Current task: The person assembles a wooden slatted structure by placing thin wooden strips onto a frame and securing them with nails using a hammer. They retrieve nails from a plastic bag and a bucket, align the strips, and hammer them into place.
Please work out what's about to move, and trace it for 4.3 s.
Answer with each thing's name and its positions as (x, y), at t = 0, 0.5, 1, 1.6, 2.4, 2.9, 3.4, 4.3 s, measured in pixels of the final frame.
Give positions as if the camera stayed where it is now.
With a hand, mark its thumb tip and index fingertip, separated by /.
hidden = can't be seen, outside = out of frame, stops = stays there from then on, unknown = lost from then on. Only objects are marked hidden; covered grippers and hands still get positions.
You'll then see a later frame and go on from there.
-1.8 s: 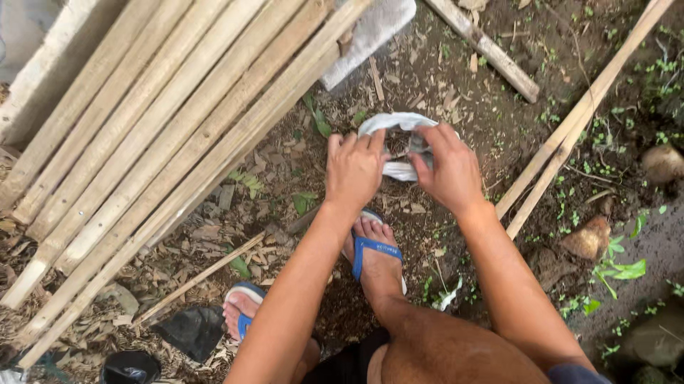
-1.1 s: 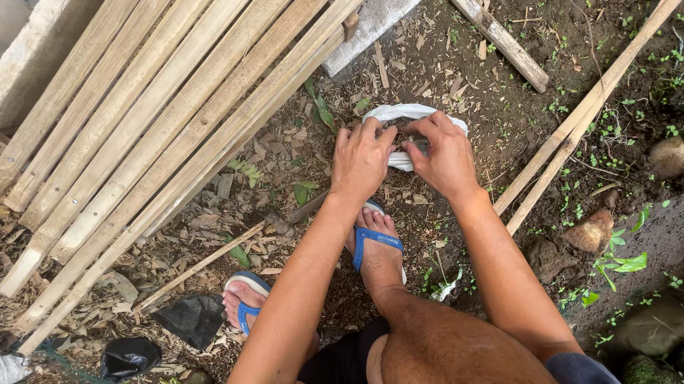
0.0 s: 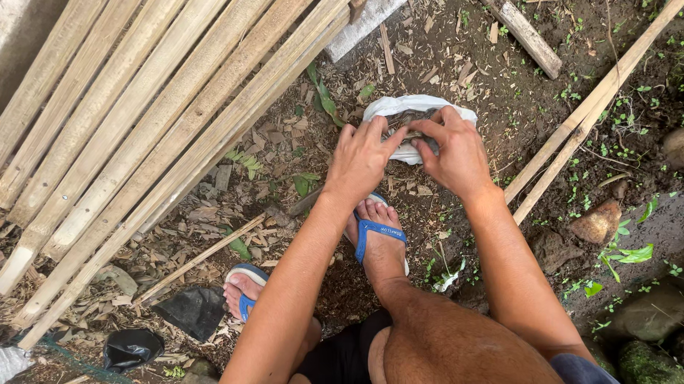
white bucket with blue label: hidden hidden hidden hidden outside outside outside (172, 82)
left hand: (377, 148)/(396, 130) (379, 140)/(379, 115) (376, 141)/(374, 106) (227, 272)/(247, 241) unknown
right hand: (419, 143)/(418, 127) (416, 132)/(416, 103) (405, 131)/(409, 121) (367, 163)/(365, 132) (356, 191)/(362, 169) (345, 202)/(360, 177) (346, 204)/(359, 177) (98, 251)/(5, 227)

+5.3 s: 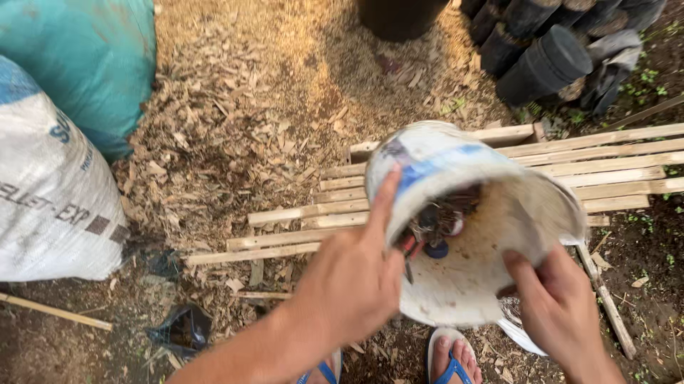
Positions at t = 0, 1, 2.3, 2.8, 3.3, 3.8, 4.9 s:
white bucket with blue label: (470, 219) (502, 229) outside outside outside outside outside
left hand: (386, 259)/(381, 180) (456, 266)/(462, 184) outside/(585, 377) outside/(581, 381) outside/(576, 382) outside outside/(586, 361)
right hand: (508, 253)/(502, 239) (556, 277)/(550, 260) outside outside outside outside outside

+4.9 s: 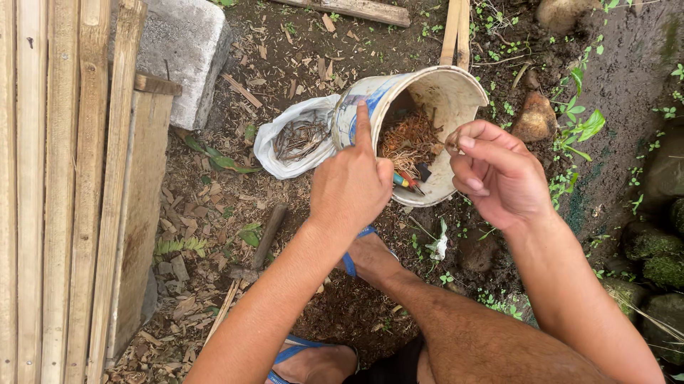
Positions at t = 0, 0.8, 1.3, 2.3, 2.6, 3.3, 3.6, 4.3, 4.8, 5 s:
white bucket with blue label: (411, 130) (402, 113) stops
hammer: (265, 245) (265, 245) (265, 245) (265, 245) (265, 245) hidden hidden (263, 251) (318, 125) (315, 108)
small metal nail: (447, 144) (439, 134) (444, 141) (401, 160) (381, 161) (311, 182) (283, 176) (115, 173) (112, 62) (113, 70)
left hand: (379, 163)/(350, 106) (437, 143)/(439, 137) (415, 139)/(421, 125) (391, 167)/(395, 159) (372, 170)/(377, 159) (294, 203)/(285, 179) (261, 201)/(268, 170) (122, 176)/(112, 168) (118, 70)/(109, 62) (120, 73)/(114, 68)
right hand: (469, 141)/(466, 141) (450, 140)/(452, 132) (455, 145)/(459, 145) (415, 167)/(406, 165) (389, 172)/(392, 149) (322, 169)/(323, 163) (304, 216)/(292, 201) (290, 243)/(276, 230) (317, 151)/(319, 131) (305, 135)/(300, 115)

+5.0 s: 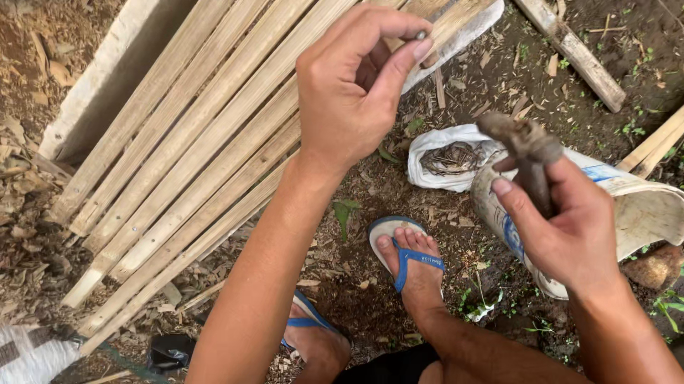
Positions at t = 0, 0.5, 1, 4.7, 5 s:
hammer: (529, 165) outside (553, 22) hidden (518, 77)
left hand: (423, 41)/(427, 37) (418, 40)/(414, 29) (424, 38)/(419, 31) unknown
right hand: (502, 184)/(510, 162) (479, 18)/outside (485, 24)/(518, 12) (562, 42)/(553, 55) (555, 115)/(561, 64)

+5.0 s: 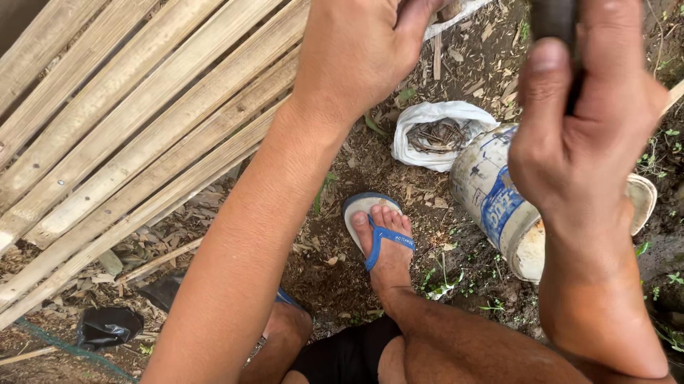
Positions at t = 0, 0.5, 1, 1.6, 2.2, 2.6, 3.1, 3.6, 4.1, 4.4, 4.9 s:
hammer: (554, 32) (525, 8) (520, 12) (604, 9) (511, 23) (501, 20) outside (682, 137) outside outside (363, 184)
left hand: outside/(425, 15) outside outside outside outside outside outside outside outside outside outside
right hand: (574, 86)/(593, 26) (555, 67)/(560, 8) (545, 54)/outside (575, 76)/(599, 25) (541, 68)/(559, 21) (534, 67)/(539, 27) (606, 138)/(595, 115) (541, 87)/(555, 34) (531, 25)/outside (514, 51)/outside (378, 192)/(379, 170)

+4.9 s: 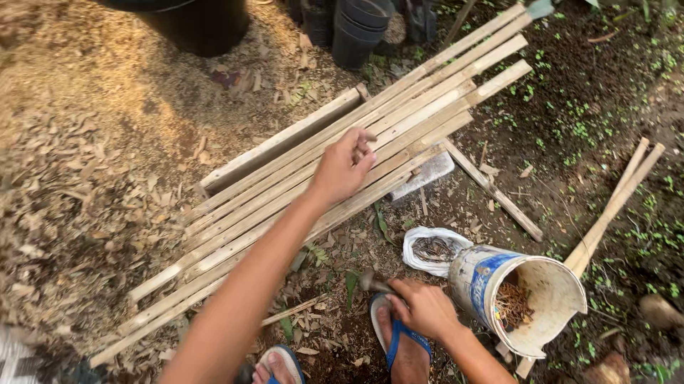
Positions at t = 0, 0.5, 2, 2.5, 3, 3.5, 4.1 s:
hammer: (383, 286) (362, 277) (374, 280) stops
left hand: (371, 160)/(370, 146) (244, 298)/(248, 296) (245, 281)/(255, 277) (245, 276)/(254, 278) (263, 262)/(273, 262) (290, 281)/(295, 277) (309, 250)/(289, 205)
right hand: (393, 293)/(394, 279) (371, 283)/(366, 267) (418, 165)/(418, 161) (411, 163)/(416, 162) (406, 170)/(423, 158) (485, 282)/(491, 269) (567, 337)/(591, 338)

